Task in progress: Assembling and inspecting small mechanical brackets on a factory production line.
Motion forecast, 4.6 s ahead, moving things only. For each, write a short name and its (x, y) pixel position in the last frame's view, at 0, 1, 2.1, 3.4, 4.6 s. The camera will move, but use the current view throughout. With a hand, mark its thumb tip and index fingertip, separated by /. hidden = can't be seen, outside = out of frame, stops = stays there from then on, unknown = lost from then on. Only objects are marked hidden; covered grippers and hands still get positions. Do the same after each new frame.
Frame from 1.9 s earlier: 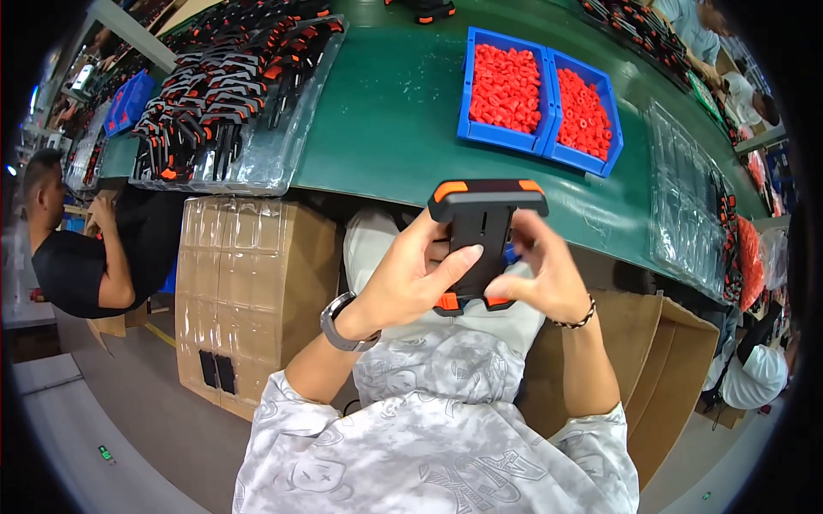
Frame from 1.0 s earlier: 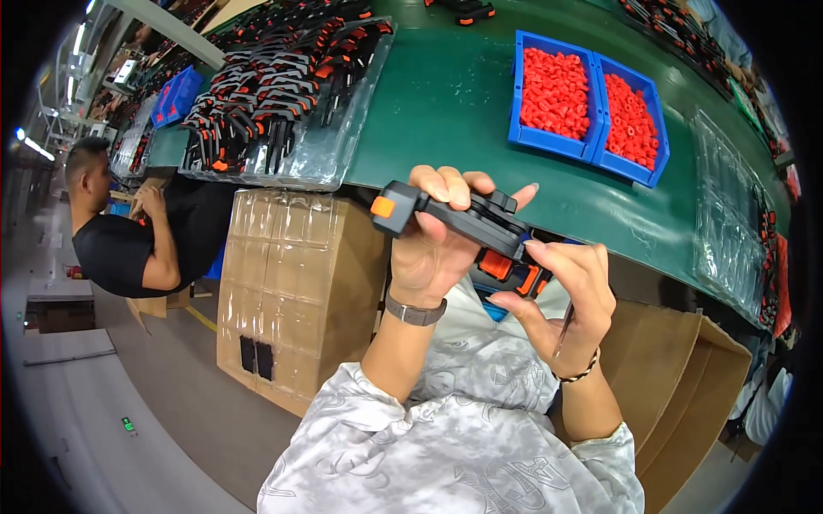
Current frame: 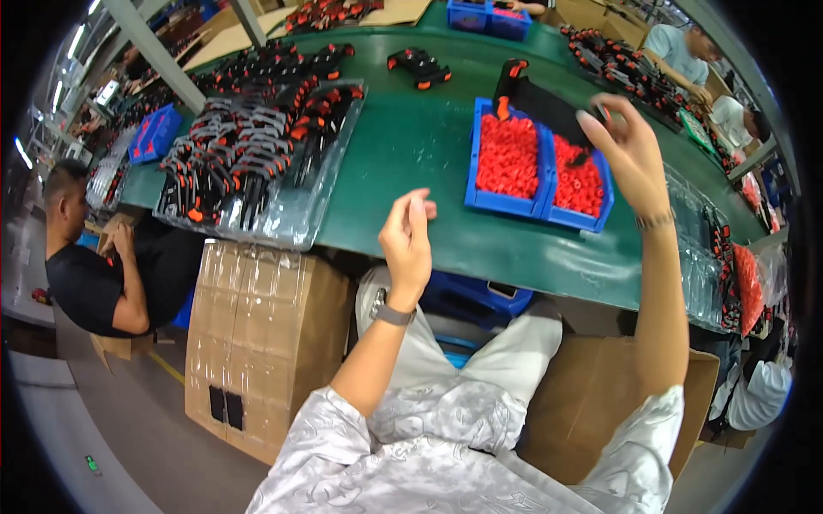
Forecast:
assembled black and orange phone bracket: (547, 113) (503, 75) stops
black bracket base housing: hidden hidden (627, 399) (503, 274) (471, 290)
left hand: (425, 201)/(432, 192) (411, 200)/(414, 200) (497, 246)/(499, 239) (503, 273)/(515, 253) (472, 273)/(483, 254)
right hand: (587, 122)/(586, 110) (638, 420)/(633, 418) (629, 403)/(634, 401) (522, 280)/(515, 270) (507, 259)/(492, 251)

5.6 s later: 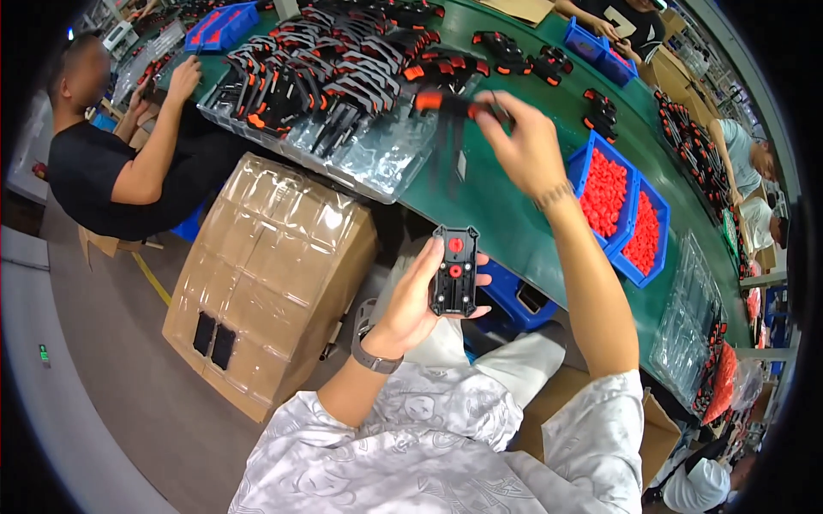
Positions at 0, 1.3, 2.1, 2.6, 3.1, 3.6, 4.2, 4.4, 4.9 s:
black bracket base housing: (455, 271) (495, 295) (447, 270) (549, 306) (556, 305) (565, 303) (556, 289) stops
wide grey and orange clamp arm: (453, 113) (436, 70) (456, 102) (578, 245) (578, 246) (602, 253) (572, 235) stops
small red gear: (455, 271) hidden (447, 271) (549, 306) (556, 308) (564, 307) (557, 290) stops
metal tweezers: (502, 113) (624, 136) (619, 212) (607, 271) (624, 279) (641, 287) (643, 327) (622, 329) (622, 331)
left hand: (434, 240)/(466, 237) (501, 285)/(508, 269) (424, 244)/(458, 240) (531, 257)/(561, 266) (566, 322)/(571, 275) (570, 325)/(577, 272) (569, 309)/(570, 257) stops
right hand: (486, 122)/(481, 108) (613, 140)/(614, 129) (487, 109)/(483, 91) (598, 275)/(608, 248) (624, 281)/(631, 258) (621, 275)/(627, 257) (618, 320)/(619, 312) (598, 323)/(598, 318) (588, 324)/(591, 315)

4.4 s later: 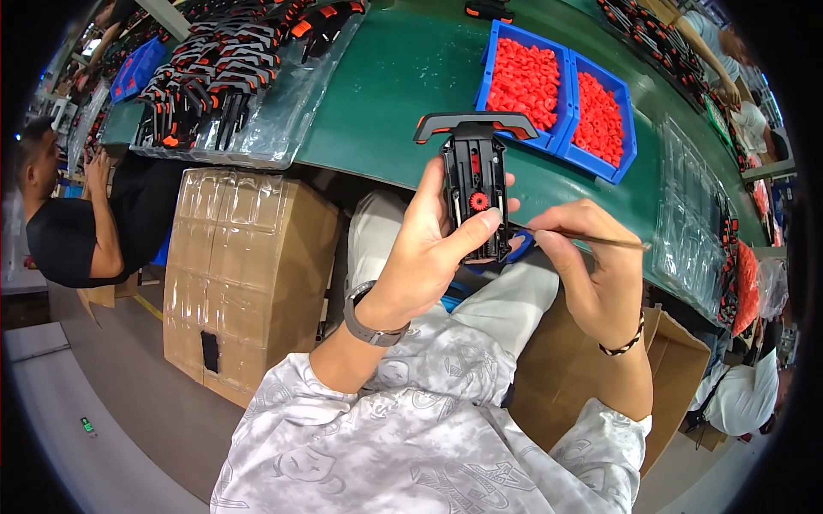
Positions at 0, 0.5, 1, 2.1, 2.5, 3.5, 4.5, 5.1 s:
black bracket base housing: (477, 199) (478, 197) (472, 195) (475, 199) (482, 200) (525, 194) (513, 202) (542, 191)
wide grey and orange clamp arm: (475, 126) (475, 122) (462, 120) (463, 122) (470, 130) (516, 128) (481, 135) (535, 133)
short black clamp with orange pads: hidden hidden hidden hidden hidden hidden (723, 279) (660, 236)
small red gear: (480, 202) (479, 200) (474, 195) (482, 200) (487, 201) hidden (511, 202) (543, 194)
metal tweezers: (581, 238) (585, 241) (574, 266) (554, 252) (562, 265) (578, 266) hidden (722, 221)
left hand: (496, 216)/(484, 153) (499, 216)/(484, 153) (492, 210)/(478, 155) (473, 195)/(481, 159) (481, 192)/(490, 162) (528, 197)/(532, 163) (525, 228)/(507, 165) (533, 196)/(527, 155)
right hand: (545, 234)/(540, 227) (534, 239)/(530, 226) (533, 255)/(529, 251) (505, 256)/(497, 247) (508, 265)/(502, 261) (549, 259)/(551, 255) (735, 280)/(735, 278) (688, 202)/(686, 197)

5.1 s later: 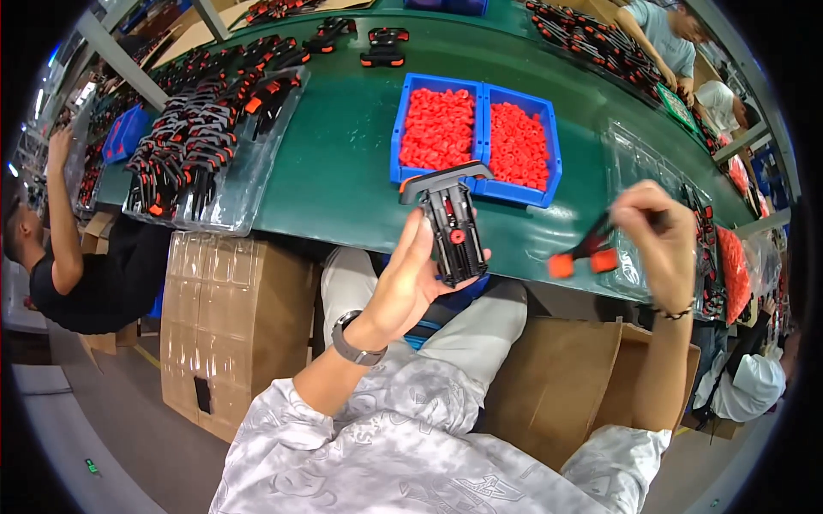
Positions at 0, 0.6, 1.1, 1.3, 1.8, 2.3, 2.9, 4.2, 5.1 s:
black bracket base housing: (455, 234) (427, 246) (359, 270) (317, 289) (188, 393) (199, 411) (230, 340) (393, 292) (402, 285)
wide grey and orange clamp arm: (444, 180) (388, 192) (311, 227) (266, 258) (162, 386) (177, 413) (176, 326) (367, 246) (389, 242)
short black clamp with orange pads: (585, 254) (427, 306) (357, 321) (313, 330) (205, 403) (216, 410) (228, 379) (385, 345) (381, 342)
black cover plate: (202, 394) (202, 394) (202, 394) (202, 394) (202, 394) (206, 387) (212, 331) (362, 288) (377, 286)
small red gear: (457, 236) (408, 250) (333, 275) (288, 295) (186, 395) (198, 411) (205, 351) hidden hidden
metal tweezers: (658, 221) (473, 316) (379, 223) (313, 215) (245, 350) (243, 330) (240, 296) (417, 266) hidden
left hand: (441, 241)/(442, 201) (414, 284)/(398, 219) (342, 305)/(329, 245) (295, 317)/(285, 264) (191, 400)/(175, 388) (202, 410)/(190, 407) (213, 362)/(193, 319) (363, 308)/(367, 272) (376, 306)/(384, 267)
right hand: (614, 211)/(611, 206) (452, 301)/(444, 286) (359, 237)/(360, 220) (308, 241)/(307, 216) (248, 356)/(239, 349) (219, 381)/(218, 375) (232, 323)/(235, 317) (381, 293)/(382, 271) (392, 325)/(397, 272)

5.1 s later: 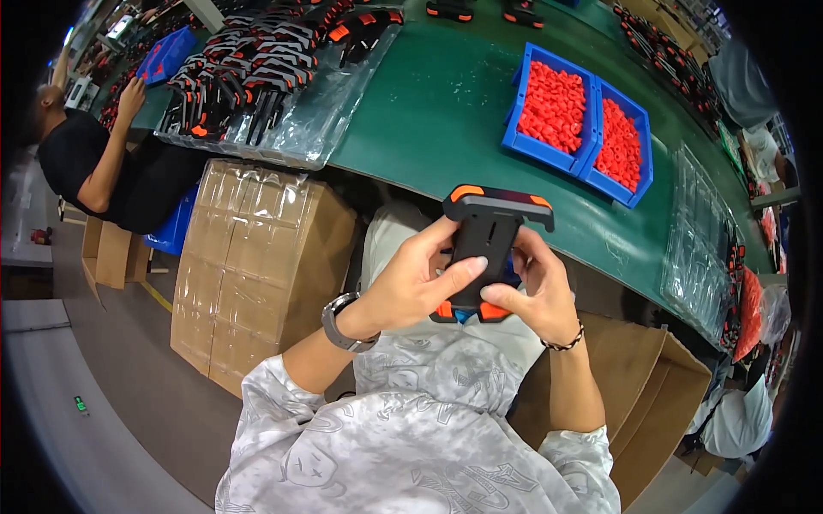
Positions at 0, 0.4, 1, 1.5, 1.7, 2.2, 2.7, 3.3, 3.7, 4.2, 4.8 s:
black bracket base housing: (484, 252) (462, 250) (406, 227) (584, 44) (581, 52) (570, 37) stops
wide grey and orange clamp arm: (498, 204) (466, 206) (324, 218) (554, 33) (561, 32) (573, 29) stops
short black clamp with orange pads: (469, 311) (466, 302) (468, 283) (617, 67) (577, 60) (566, 48) stops
black cover plate: (484, 249) (463, 247) (393, 232) (584, 42) (578, 40) (568, 38) stops
metal tweezers: hidden hidden (503, 323) (462, 197) (442, 150) (408, 78) hidden hidden hidden hidden hidden
clear plastic compartment tray: (238, 270) (238, 270) (238, 270) (238, 270) (249, 262) (242, 284) (217, 311) (205, 300) (211, 352) (158, 406) (169, 386)
left hand: (477, 271)/(490, 230) (463, 269)/(469, 232) (341, 245)/(346, 184) (253, 281)/(248, 269) (220, 347)/(203, 353) (221, 382)/(223, 384) (144, 396)/(137, 385) (155, 418)/(153, 414) (206, 468)/(208, 465) (155, 488)/(144, 480) (162, 481)/(153, 471)
right hand: (484, 294)/(497, 238) (473, 290)/(480, 236) (440, 296)/(471, 249) (605, 69)/(621, 36) (585, 44)/(590, 28) (407, 76)/(403, 64) (458, 17)/(468, 14) outside outside (182, 154)/(204, 149) (237, 322)/(249, 311)

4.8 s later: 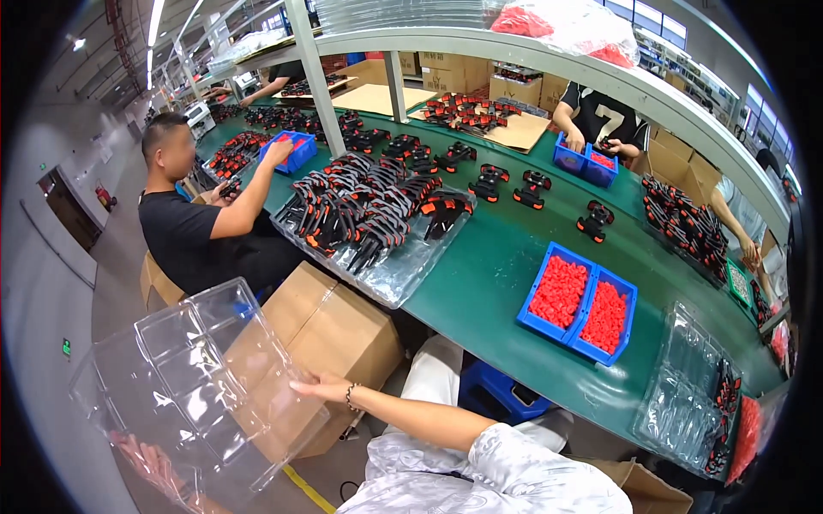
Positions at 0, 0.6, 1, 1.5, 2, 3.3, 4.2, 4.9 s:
metal tweezers: hidden hidden hidden hidden (378, 363) (678, 127) (648, 65) hidden
clear plastic compartment tray: (199, 398) (236, 371) (263, 370) (246, 381) (273, 391) (420, 92) (454, 88) (435, 87)
left hand: (137, 453)/(134, 442) (157, 416)/(156, 406) (170, 429)/(147, 412) (182, 451)/(170, 432) (211, 456)/(216, 446) (233, 196)/(256, 163) (247, 116)/(257, 92) (313, 75)/(318, 73)
right hand: (294, 383)/(302, 381) (458, 178)/(458, 159) (515, 145)/(522, 143) (320, 292)/(322, 279) (367, 381)/(364, 376) (652, 123)/(646, 118) (625, 50)/(619, 52) (545, 137)/(578, 116)

